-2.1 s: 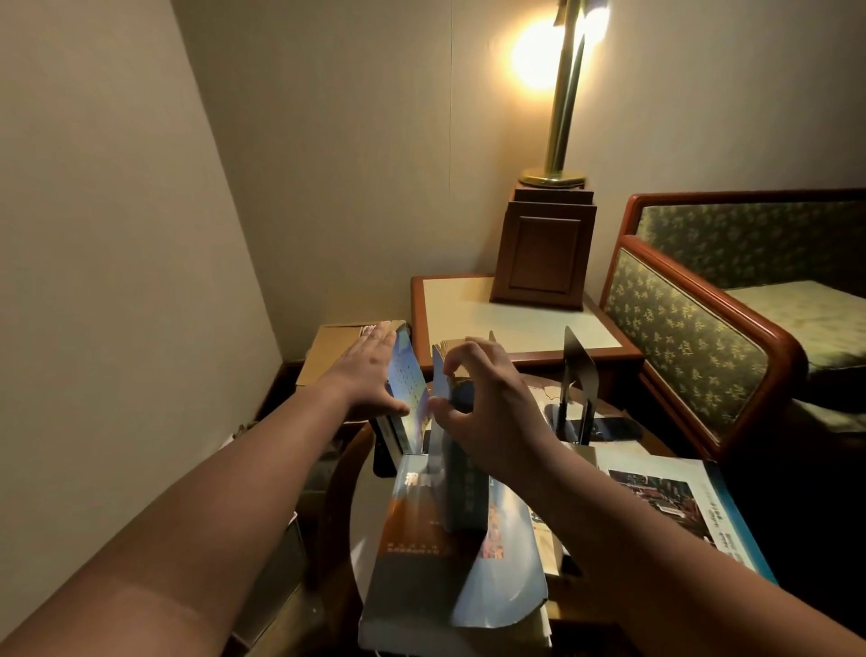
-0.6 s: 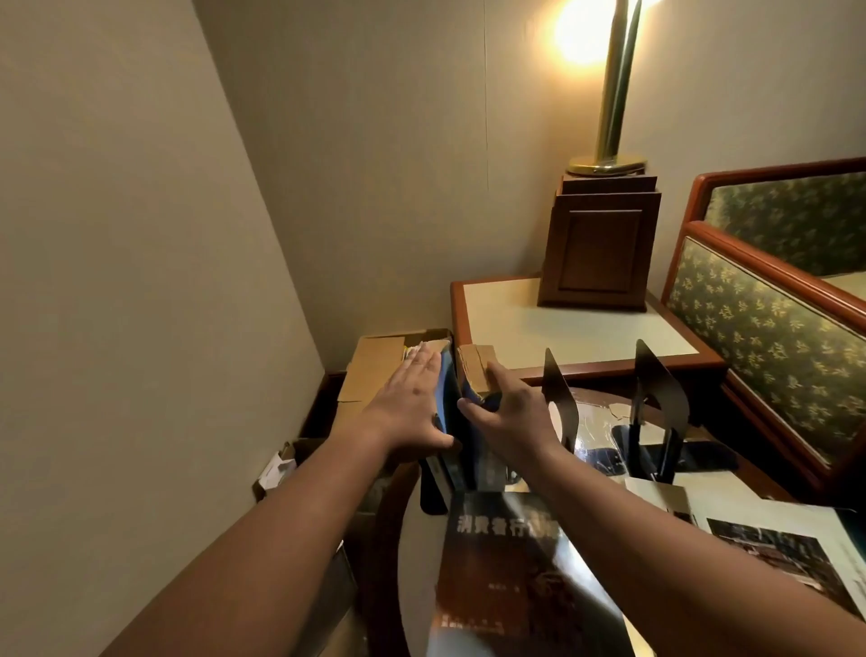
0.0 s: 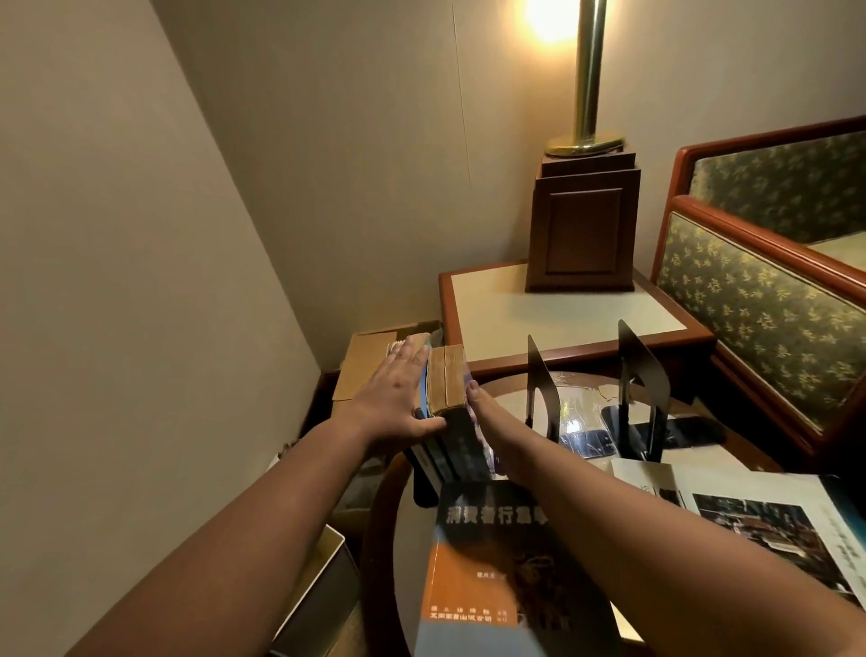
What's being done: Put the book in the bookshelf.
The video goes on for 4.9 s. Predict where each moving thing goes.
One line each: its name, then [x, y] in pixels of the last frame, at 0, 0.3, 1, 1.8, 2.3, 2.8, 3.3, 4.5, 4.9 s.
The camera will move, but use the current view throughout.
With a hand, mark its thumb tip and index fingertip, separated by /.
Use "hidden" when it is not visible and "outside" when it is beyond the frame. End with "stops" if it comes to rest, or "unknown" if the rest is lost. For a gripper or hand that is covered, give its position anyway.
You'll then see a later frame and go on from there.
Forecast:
thick blue paperback: [457, 413] [449, 418] [451, 423] [460, 432] [462, 439] [462, 439] [464, 434] [459, 437] [457, 437]
white book with cover photo and teal edge: [751, 528] [751, 528] [751, 528] [751, 528] [749, 547] [748, 538] [711, 473] [551, 443] [541, 435]
left hand: [447, 418]/[425, 336] [444, 420]/[423, 338] [457, 416]/[454, 350] [460, 418]/[462, 356] [457, 419]/[459, 359] [458, 416]/[459, 356] [460, 415]/[459, 355] stops
right hand: [472, 378]/[453, 386] [458, 386]/[446, 391] [463, 388]/[451, 390] [576, 463]/[564, 462] outside/[632, 558] [693, 611]/[617, 537] [713, 482]/[678, 417] [584, 400]/[573, 336] [566, 408]/[545, 321]

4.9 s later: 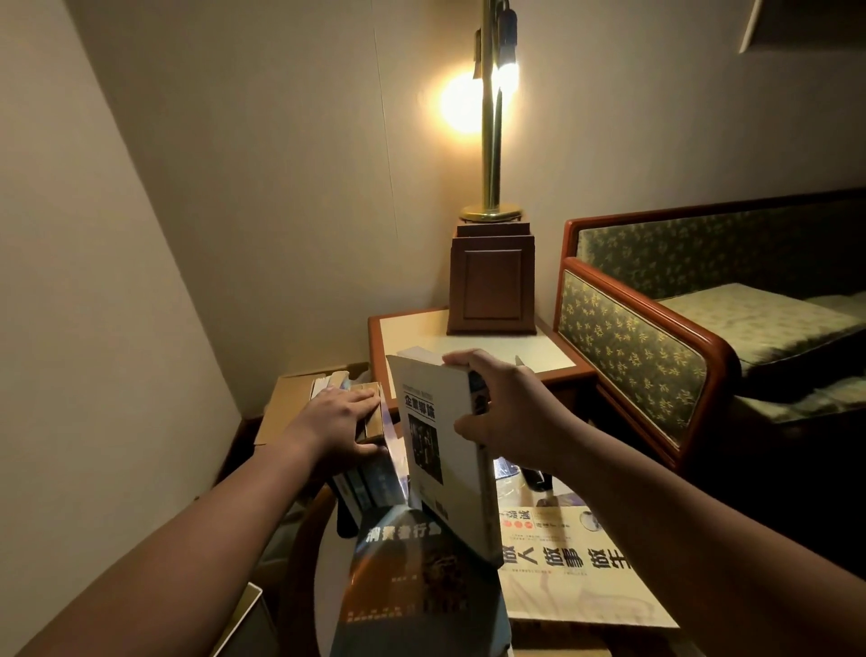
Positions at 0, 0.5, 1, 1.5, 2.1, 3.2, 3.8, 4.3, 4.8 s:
thick blue paperback: [377, 461] [373, 464] [376, 464] [376, 463] [374, 464] [375, 467] [378, 476] stops
white book with cover photo and teal edge: [447, 450] [408, 408] [393, 421] [391, 427] [389, 426] [387, 428] [390, 427] stops
left hand: [385, 439]/[383, 386] [377, 438]/[375, 398] [372, 445]/[370, 365] [370, 442]/[373, 364] [365, 445]/[376, 366] [408, 437]/[390, 354] [399, 449]/[389, 357] [401, 452]/[388, 360] [391, 450]/[385, 362]
right hand: [462, 422]/[445, 353] [408, 385]/[411, 330] [388, 436]/[382, 379] [413, 401]/[397, 410] [403, 417]/[389, 421] [400, 417]/[387, 429] [403, 441]/[392, 453] [557, 610]/[524, 531] outside/[511, 551]

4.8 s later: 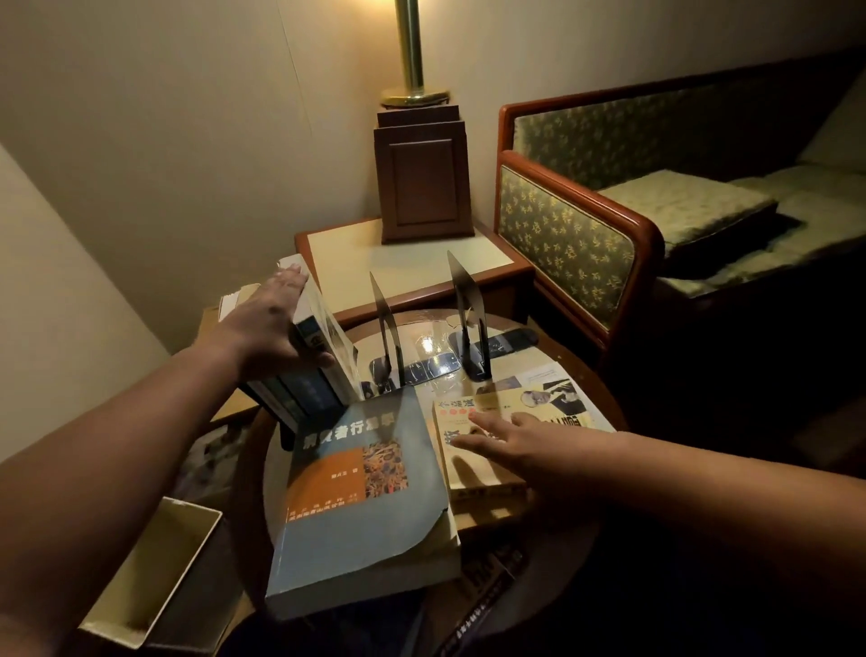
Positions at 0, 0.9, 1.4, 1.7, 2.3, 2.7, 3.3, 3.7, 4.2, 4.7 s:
cream book with black Chinese title: [498, 440] [505, 400] [533, 344] [508, 347] [489, 383] [462, 354] [347, 299] [312, 314] [315, 336] [330, 339]
left hand: [321, 359]/[302, 267] [328, 353]/[303, 264] [333, 355]/[304, 264] [331, 356]/[303, 265] [331, 355]/[302, 265] [334, 353]/[303, 264] [328, 349]/[300, 261] [300, 343]/[289, 267] [318, 351]/[295, 262] [313, 350]/[319, 291]
right hand: [524, 510]/[450, 434] [486, 449]/[449, 417] [519, 320]/[515, 300] [531, 300]/[537, 286] [497, 386]/[467, 311] [483, 338]/[452, 274] [366, 269]/[343, 210] [316, 297]/[311, 248] [323, 320]/[322, 283] [350, 317]/[342, 330]

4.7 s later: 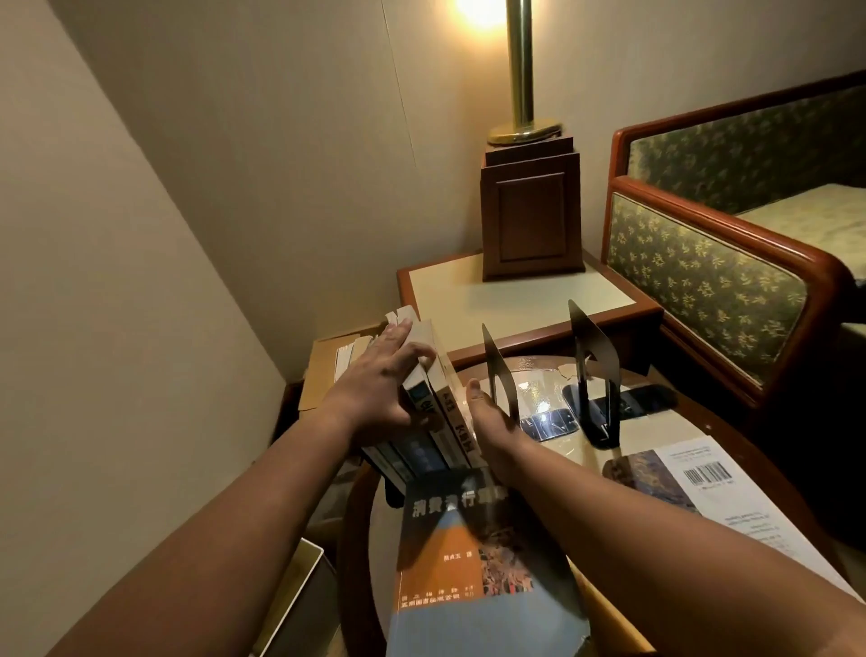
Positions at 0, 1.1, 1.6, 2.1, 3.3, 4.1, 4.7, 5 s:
white book with cover photo and teal edge: [426, 402] [434, 413] [436, 420] [432, 427] [431, 421] [435, 431] stops
cream book with black Chinese title: [451, 406] [454, 409] [460, 416] [454, 423] [451, 421] [457, 428] [451, 428] [449, 426]
thick gray-blue and orange textbook: [480, 566] [480, 566] [480, 566] [479, 576] [525, 531] [567, 526] [573, 514] [576, 530]
left hand: [428, 412]/[436, 348] [465, 388]/[447, 341] [464, 393]/[450, 367] [460, 397]/[446, 369] [460, 390]/[442, 367] [458, 388]/[445, 364] [456, 386]/[442, 361] [453, 385]/[438, 360]
right hand: [467, 376]/[454, 385] [450, 388]/[448, 383] [474, 424]/[471, 444] [543, 576]/[510, 528] outside/[443, 641] outside/[624, 592] [490, 621]/[432, 509] [493, 599]/[441, 521]

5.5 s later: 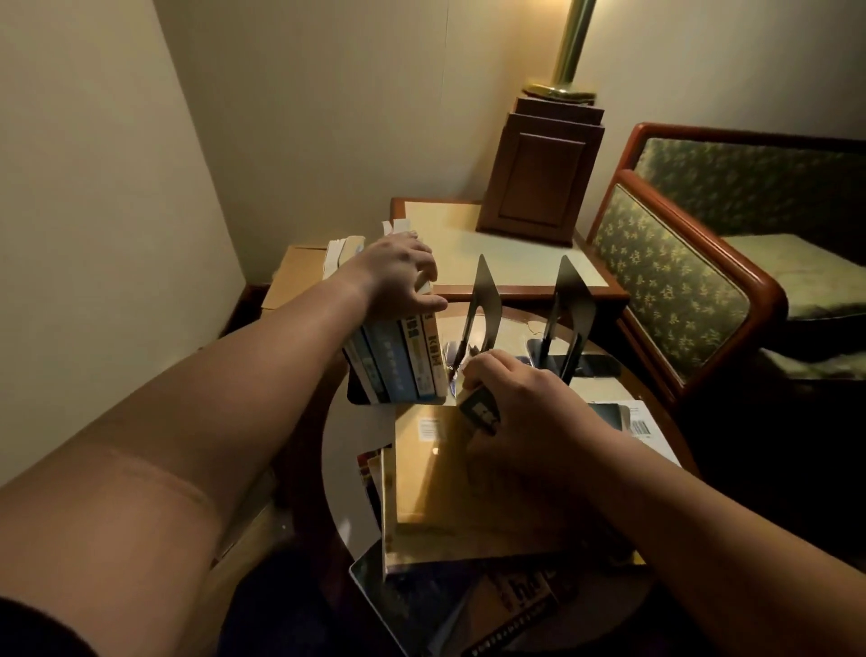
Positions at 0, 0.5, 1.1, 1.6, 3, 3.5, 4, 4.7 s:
thick gray-blue and orange textbook: [541, 433] [575, 407] [547, 405] [543, 380] [501, 389] [511, 374] [507, 339] [500, 289]
left hand: [447, 296]/[436, 274] [445, 299]/[436, 278] [444, 302]/[433, 285] [443, 300]/[433, 280] [410, 279]/[430, 272] [440, 294]/[434, 267] [441, 298]/[435, 280] [439, 301]/[428, 281]
right hand: [461, 435]/[463, 378] [571, 361]/[587, 319] [575, 378]/[605, 346] [593, 357]/[610, 333] [553, 367]/[530, 293] [545, 334]/[518, 286] [539, 272]/[525, 220] [529, 210]/[526, 184]

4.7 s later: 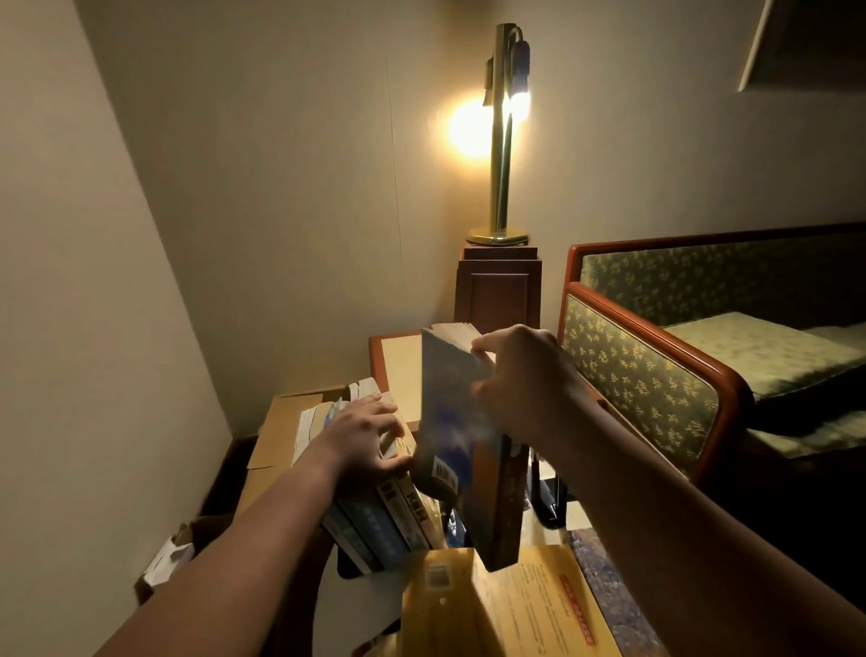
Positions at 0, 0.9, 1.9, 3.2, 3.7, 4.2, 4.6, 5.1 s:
thick blue paperback: [375, 523] [376, 524] [377, 524] [390, 514] [393, 515] [397, 512] [392, 521] [383, 519]
white book with cover photo and teal edge: [394, 503] [397, 503] [398, 505] [413, 500] [414, 500] [418, 494] [414, 503] [404, 494]
cream book with black Chinese title: [414, 499] [416, 501] [416, 500] [430, 498] [433, 499] [437, 493] [433, 500] [424, 494]
thick gray-blue and orange textbook: [471, 440] [437, 459] [425, 447] [440, 451] [443, 458] [441, 458] [452, 460] [444, 466]
left hand: [417, 458]/[406, 435] [396, 456]/[398, 418] [396, 458]/[395, 376] [427, 459]/[432, 389] [429, 454]/[434, 391] [448, 450]/[439, 382] [445, 451]/[438, 383] [437, 452]/[432, 383]
right hand: [479, 375]/[472, 352] [423, 454]/[426, 394] [412, 447]/[414, 396] [444, 487]/[432, 488] [497, 448]/[455, 478] [477, 462]/[446, 481] [494, 462]/[461, 481] [628, 629]/[608, 595]

